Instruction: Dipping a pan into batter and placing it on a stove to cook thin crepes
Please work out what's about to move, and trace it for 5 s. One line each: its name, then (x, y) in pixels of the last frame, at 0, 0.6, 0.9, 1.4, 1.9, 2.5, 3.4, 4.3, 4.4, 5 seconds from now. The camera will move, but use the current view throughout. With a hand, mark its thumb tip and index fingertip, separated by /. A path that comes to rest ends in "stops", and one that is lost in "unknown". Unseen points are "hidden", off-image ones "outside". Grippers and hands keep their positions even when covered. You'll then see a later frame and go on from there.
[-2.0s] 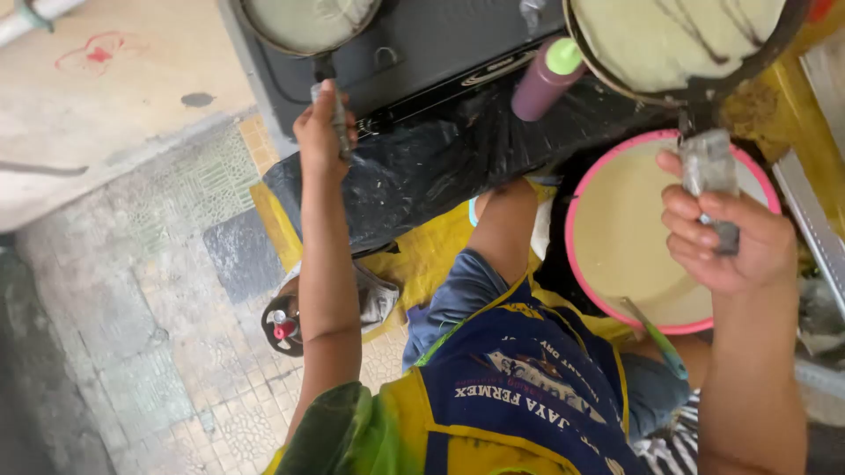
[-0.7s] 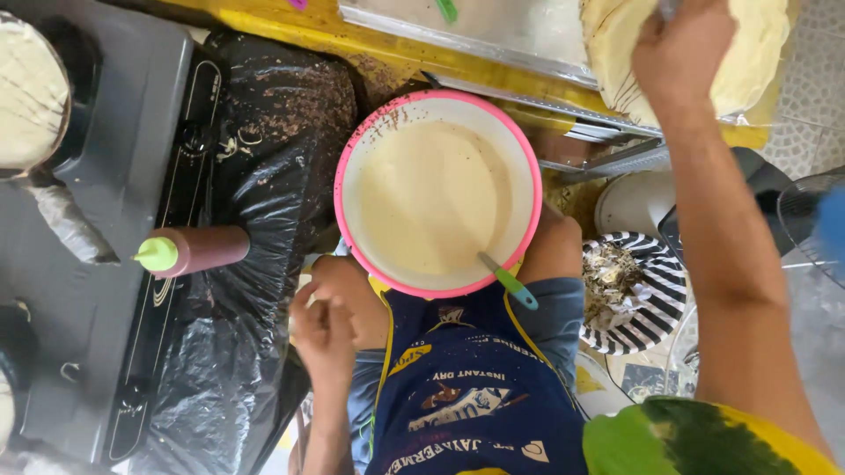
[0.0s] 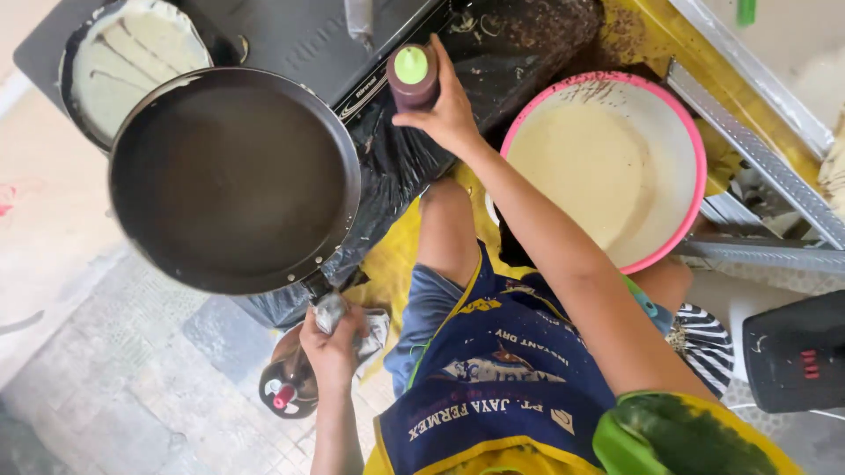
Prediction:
black crepe pan with wrapped handle: (234, 181) (567, 212) (615, 233) (572, 180) (356, 150) (565, 185) (565, 131) (630, 198) (625, 208) (666, 214)
chocolate squeeze bottle with green cap: (413, 77) (647, 280) (674, 318) (707, 209) (452, 66) (436, 85) stops
ladle with green handle: (644, 301) (644, 301) (644, 301) (644, 301) (643, 275) (641, 243) (667, 170) (675, 200) (676, 207) (713, 221)
left hand: (357, 312)/(346, 313) (514, 295)/(496, 307) (550, 301)/(531, 309) (512, 278)/(497, 289) (407, 299)/(403, 291) (499, 255)/(470, 252) (523, 188)/(500, 208) (580, 233)/(562, 252) (581, 242)/(557, 256) (578, 282)/(559, 283)
right hand: (391, 123)/(436, 36) (594, 287)/(634, 253) (623, 312)/(661, 288) (672, 188)/(734, 174) (448, 83)/(464, 48) (674, 261)/(672, 263) (728, 254)/(733, 216) (727, 298)/(737, 252) (721, 299)/(737, 259) (763, 316)/(770, 285)

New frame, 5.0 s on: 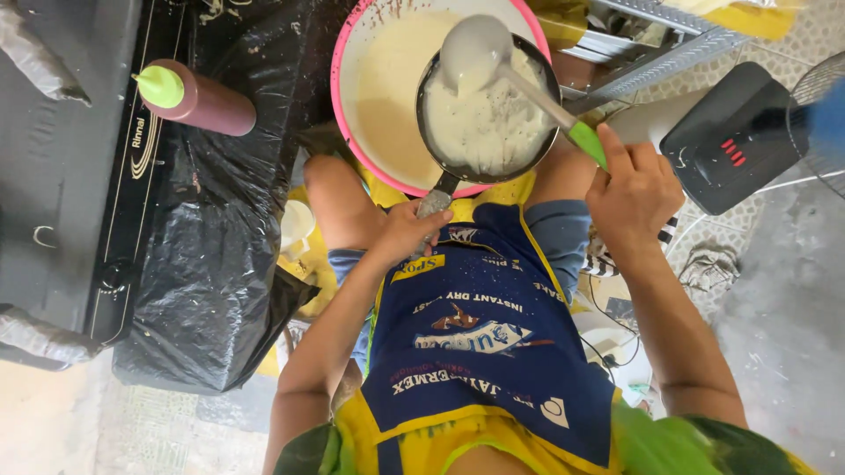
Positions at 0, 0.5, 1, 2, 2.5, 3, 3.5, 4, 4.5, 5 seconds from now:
black crepe pan with wrapped handle: (487, 108) (482, 117) (461, 105) (436, 77) outside outside outside stops
black crepe pan with wrapped handle: (29, 50) (29, 50) (29, 50) (29, 50) (34, 13) outside outside outside outside outside
ladle with green handle: (528, 92) (557, 79) (551, 120) (522, 174) stops
left hand: (451, 213)/(441, 222) (444, 211)/(435, 223) (402, 197)/(379, 206) (404, 195)/(390, 192) (326, 165)/(335, 178) (6, 2)/(52, 28) (80, 156)/(164, 177) (310, 223)/(320, 251) (431, 108)/(395, 62) (231, 325)/(221, 341)
right hand: (613, 161)/(601, 129) (610, 151)/(617, 122) (589, 173)/(591, 147) (390, 198)/(384, 179) outside outside outside outside outside (203, 151)/(201, 54)

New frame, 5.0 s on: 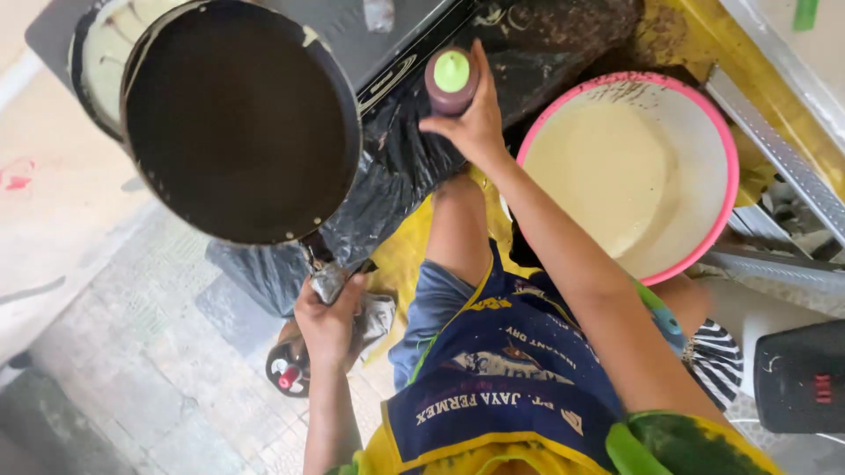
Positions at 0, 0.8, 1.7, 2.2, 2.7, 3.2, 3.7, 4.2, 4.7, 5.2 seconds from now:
black crepe pan with wrapped handle: (242, 121) (623, 234) (295, 139) (549, 173) (601, 175) (610, 168) (598, 156) (640, 208) (657, 208) (654, 202)
chocolate squeeze bottle with green cap: (452, 82) (679, 306) (466, 71) (450, 76) stops
ladle with green handle: (657, 311) hidden hidden (629, 279) (720, 254) (665, 209) (692, 186) (675, 218) (720, 224) (728, 229)
left hand: (364, 281)/(348, 288) (546, 291)/(526, 306) (368, 302)/(371, 312) (477, 274)/(456, 285) (509, 229)/(481, 221) (540, 208)/(520, 233) (530, 239)/(533, 260) (573, 234)/(554, 255) (562, 269)/(541, 275) (555, 260)/(531, 262)
right hand: (423, 123)/(483, 53) (644, 308)/(681, 267) (441, 108)/(488, 47) (650, 286)/(655, 291) (797, 319)/(790, 289) (726, 298)/(734, 258) (748, 284)/(765, 243) (717, 303)/(730, 277) (739, 319)/(766, 296) (742, 316)/(772, 298)

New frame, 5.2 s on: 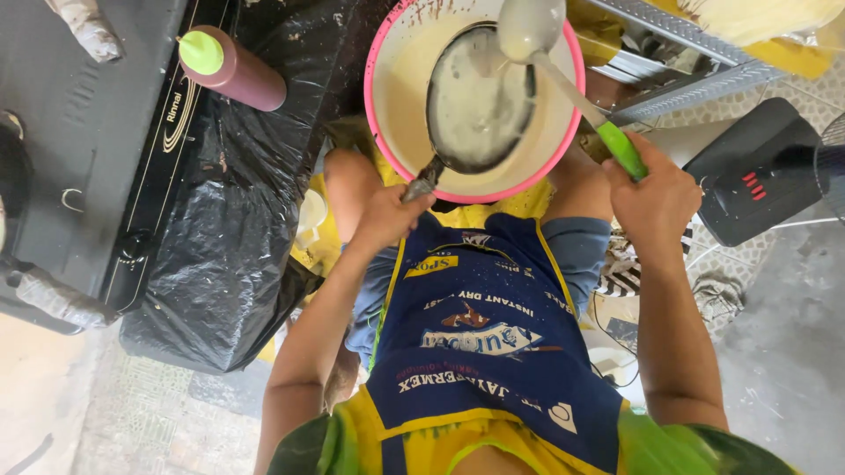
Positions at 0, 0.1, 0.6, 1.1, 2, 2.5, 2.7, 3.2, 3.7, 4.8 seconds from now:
black crepe pan with wrapped handle: (34, 289) (34, 289) (34, 289) (34, 289) outside (12, 30) outside outside outside (72, 254)
black crepe pan with wrapped handle: (481, 99) (459, 92) (460, 106) (480, 97) (371, 63) outside outside stops
ladle with green handle: (570, 90) (579, 98) (526, 174) (519, 190) (530, 189) stops
left hand: (433, 196)/(415, 210) (413, 188)/(390, 196) (389, 183)/(381, 187) (395, 192)/(394, 196) (284, 186)/(261, 171) (26, 272)/(69, 270) (36, 273)/(82, 262) (212, 252)/(190, 272) (324, 189)/(299, 202) (264, 329)/(257, 341)
right hand: (611, 164)/(630, 134) (615, 167)/(629, 138) (550, 199)/(545, 183) (512, 204)/(522, 178) outside (125, 131)/(77, 114) (387, 126)/(337, 104) (755, 5)/outside outside (233, 119)/(248, 26)

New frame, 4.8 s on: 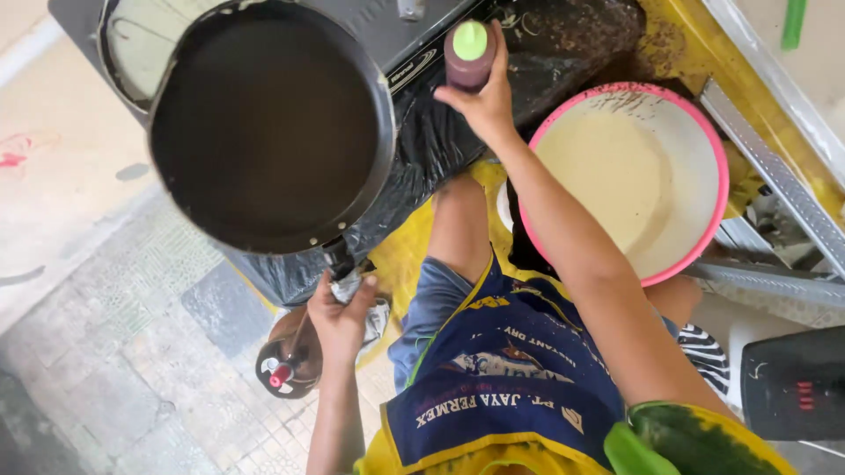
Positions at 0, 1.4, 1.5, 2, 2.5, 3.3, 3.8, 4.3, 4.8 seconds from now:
black crepe pan with wrapped handle: (271, 128) (580, 177) (510, 145) (468, 147) (592, 191) (605, 152) (598, 142) (639, 200) (665, 205)
chocolate squeeze bottle with green cap: (470, 57) (720, 188) (645, 136) (455, 69) stops
ladle with green handle: (630, 287) (630, 287) (630, 287) (648, 270) (667, 253) (677, 203) (698, 178) (681, 209) (721, 236)
left hand: (372, 278)/(360, 285) (512, 276)/(492, 288) (473, 275)/(456, 289) (447, 286)/(430, 289) (523, 252)/(491, 248) (547, 200)/(522, 220) (549, 237)/(546, 248) (588, 218)/(566, 237) (581, 256)/(558, 260)
right hand: (438, 94)/(501, 33) (693, 168)/(730, 156) (629, 122)/(668, 96) (524, 157)/(533, 134) (707, 287)/(706, 288) (720, 287)/(743, 254) (748, 274)/(763, 239) (711, 294)/(730, 270) (725, 314)/(748, 301)

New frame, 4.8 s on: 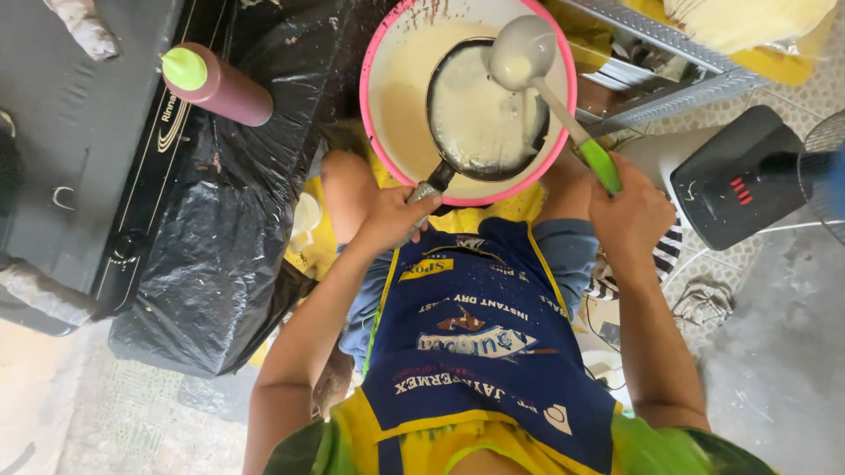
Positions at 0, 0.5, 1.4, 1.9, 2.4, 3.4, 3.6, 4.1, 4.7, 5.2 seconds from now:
black crepe pan with wrapped handle: (488, 110) (464, 101) (490, 118) (473, 59) (411, 35) outside outside outside stops
black crepe pan with wrapped handle: (79, 22) (79, 22) (79, 22) (79, 22) outside outside outside outside outside (90, 181)
ladle with green handle: (557, 108) (586, 103) (512, 188) (524, 195) stops
left hand: (439, 199)/(427, 211) (426, 196)/(412, 203) (406, 197)/(400, 183) (396, 183)/(387, 176) (394, 168)/(382, 181) outside outside/(89, 7) outside/(70, 25) (353, 158)/(332, 137) (287, 301)/(263, 283)
right hand: (594, 180)/(607, 157) (613, 179)/(633, 156) (518, 206)/(524, 186) (327, 120)/(321, 105) outside/(69, 11) (647, 58)/(610, 43) (724, 28)/(742, 9) (746, 17)/outside outside (253, 135)/(259, 82)

